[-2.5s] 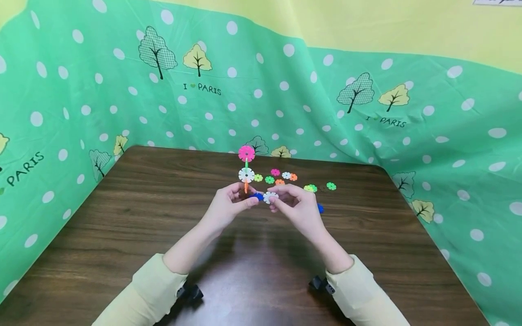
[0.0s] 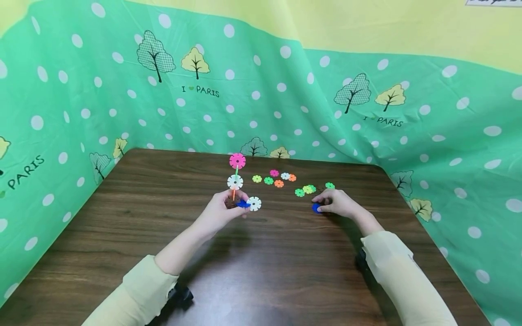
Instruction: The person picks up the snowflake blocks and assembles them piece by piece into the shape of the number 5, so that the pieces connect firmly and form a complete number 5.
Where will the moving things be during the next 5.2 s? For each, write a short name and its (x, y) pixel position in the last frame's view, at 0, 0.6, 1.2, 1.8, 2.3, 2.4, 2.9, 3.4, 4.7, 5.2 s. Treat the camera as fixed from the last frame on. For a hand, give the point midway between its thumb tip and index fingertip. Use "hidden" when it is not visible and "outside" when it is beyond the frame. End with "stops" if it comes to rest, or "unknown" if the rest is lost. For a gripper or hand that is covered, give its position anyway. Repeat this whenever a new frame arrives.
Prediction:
multicolored snowflake block assembly: (235, 186) (235, 183) (235, 182) (235, 179) (237, 178) (238, 179) (241, 179) (241, 177) (224, 178) (222, 180)
white snowflake block: (254, 204) (254, 201) (254, 200) (255, 196) (259, 196) (259, 197) (259, 201) (256, 199) (243, 196) (241, 197)
blue snowflake block: (316, 208) (317, 208) (319, 204) (297, 190) (274, 196) (275, 197) (270, 202) (264, 201) (252, 199) (251, 202)
right hand: (324, 206) (325, 209) (325, 206) (304, 193) (284, 199) (283, 200) (276, 205) (272, 204) (296, 190) (311, 187)

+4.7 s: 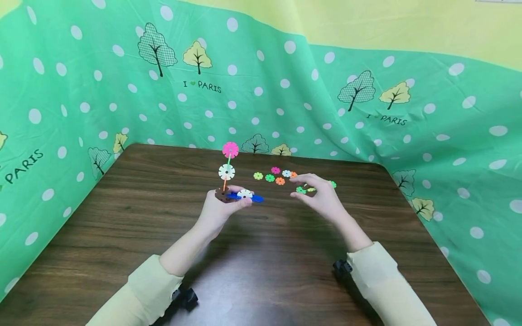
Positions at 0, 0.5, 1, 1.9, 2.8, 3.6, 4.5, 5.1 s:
green snowflake block: (301, 190) (301, 190) (301, 190) (300, 186) (287, 185) (274, 196) (272, 199) (268, 200)
right hand: (299, 189) (313, 185) (308, 190) (306, 186) (295, 182) (280, 195) stops

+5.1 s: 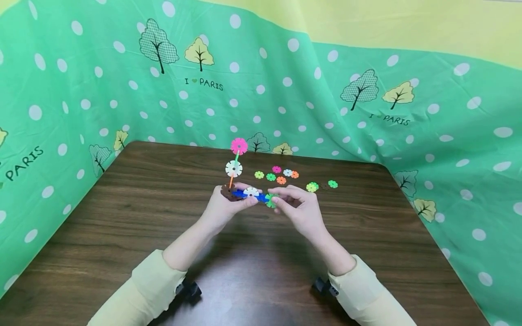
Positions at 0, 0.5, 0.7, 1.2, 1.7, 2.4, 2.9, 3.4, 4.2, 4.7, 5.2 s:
multicolored snowflake block assembly: (233, 173) (250, 155) (254, 152) (278, 159) (263, 151) (238, 149) (233, 153) (235, 151) (246, 150) (257, 152) (266, 157)
white snowflake block: (252, 193) (256, 179) (255, 178) (261, 176) (249, 171) (232, 171) (226, 174) (227, 173) (237, 171) (243, 171) (250, 175)
blue snowflake block: (263, 198) (266, 188) (263, 188) (261, 188) (251, 183) (237, 182) (230, 185) (232, 184) (240, 182) (245, 183) (250, 187)
green snowflake block: (271, 200) (272, 194) (268, 195) (264, 196) (256, 191) (243, 189) (236, 192) (238, 191) (246, 190) (249, 190) (254, 194)
yellow snowflake block: (312, 187) (312, 187) (312, 187) (312, 187) (312, 187) (312, 187) (312, 188) (313, 187) (302, 183) (279, 192) (267, 195)
left hand: (264, 194) (265, 188) (269, 195) (267, 194) (259, 190) (247, 190) (240, 193) (240, 192) (248, 190) (253, 190) (257, 192)
right hand: (279, 196) (281, 191) (277, 192) (271, 195) (278, 191) (315, 181) (318, 185) (318, 187) (308, 179) (287, 187) (276, 190)

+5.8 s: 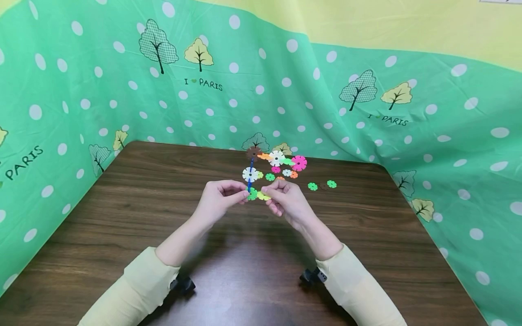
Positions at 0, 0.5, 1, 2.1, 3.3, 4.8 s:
multicolored snowflake block assembly: (268, 159) (263, 156) (263, 153) (248, 151) (234, 152) (244, 145)
white snowflake block: (250, 175) (247, 172) (247, 170) (235, 169) (221, 170) (230, 163)
blue snowflake block: (250, 187) (247, 185) (248, 183) (237, 181) (224, 181) (231, 175)
green snowflake block: (253, 194) (250, 192) (251, 191) (241, 189) (228, 189) (235, 184)
yellow snowflake block: (263, 196) (259, 193) (259, 191) (250, 188) (237, 187) (245, 182)
yellow snowflake block: (259, 175) (259, 175) (259, 175) (259, 175) (258, 175) (272, 176)
left hand: (256, 192) (254, 191) (255, 190) (244, 189) (231, 188) (238, 182)
right hand: (272, 191) (268, 193) (270, 190) (293, 178) (266, 175) (281, 173)

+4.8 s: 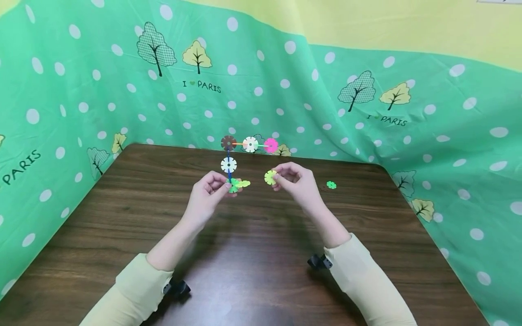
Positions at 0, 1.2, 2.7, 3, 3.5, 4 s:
multicolored snowflake block assembly: (242, 147) (259, 151) (264, 151) (262, 149) (247, 158) (240, 180)
white snowflake block: (228, 165) (242, 167) (247, 167) (248, 165) (240, 177) (248, 198)
blue snowflake block: (230, 177) (242, 179) (247, 178) (247, 177) (252, 189) (258, 202)
green snowflake block: (234, 186) (245, 188) (250, 188) (248, 186) (252, 197) (267, 206)
yellow snowflake block: (244, 184) (256, 188) (259, 188) (259, 186) (262, 191) (272, 196)
yellow snowflake block: (271, 177) (268, 190) (270, 188) (270, 185) (269, 185) (276, 188)
left hand: (237, 184) (249, 187) (255, 186) (260, 186) (252, 173) (255, 175)
right hand: (280, 174) (278, 191) (280, 188) (279, 184) (280, 183) (285, 183)

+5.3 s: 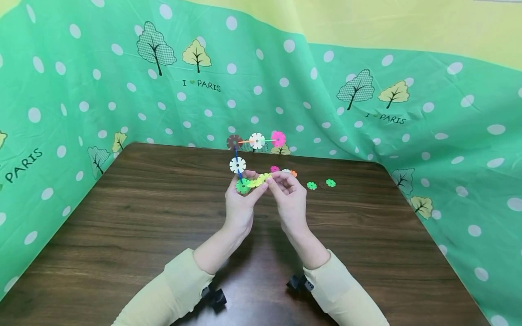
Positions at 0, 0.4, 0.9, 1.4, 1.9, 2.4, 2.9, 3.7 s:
multicolored snowflake block assembly: (249, 145) (249, 146) (232, 144) (225, 145) (226, 148) (226, 147) (222, 146) (221, 137)
white snowflake block: (237, 165) (236, 165) (219, 164) (212, 166) (210, 167) (211, 167) (209, 167) (210, 160)
blue snowflake block: (240, 177) (237, 176) (223, 176) (214, 178) (212, 179) (213, 179) (212, 179) (213, 171)
green snowflake block: (243, 186) (240, 186) (225, 185) (217, 187) (214, 188) (215, 188) (214, 187) (216, 179)
yellow snowflake block: (254, 183) (251, 184) (237, 183) (228, 186) (225, 187) (226, 187) (226, 185) (228, 177)
yellow snowflake block: (264, 179) (261, 182) (248, 179) (239, 182) (236, 184) (237, 183) (237, 181) (239, 171)
green snowflake block: (312, 186) (312, 186) (311, 186) (311, 186) (311, 186) (313, 186) (314, 179) (310, 168)
left hand: (268, 178) (264, 181) (251, 180) (243, 183) (239, 186) (240, 186) (240, 185) (241, 175)
right hand: (276, 178) (275, 179) (293, 175) (307, 179) (319, 184) (323, 185) (325, 178) (320, 170)

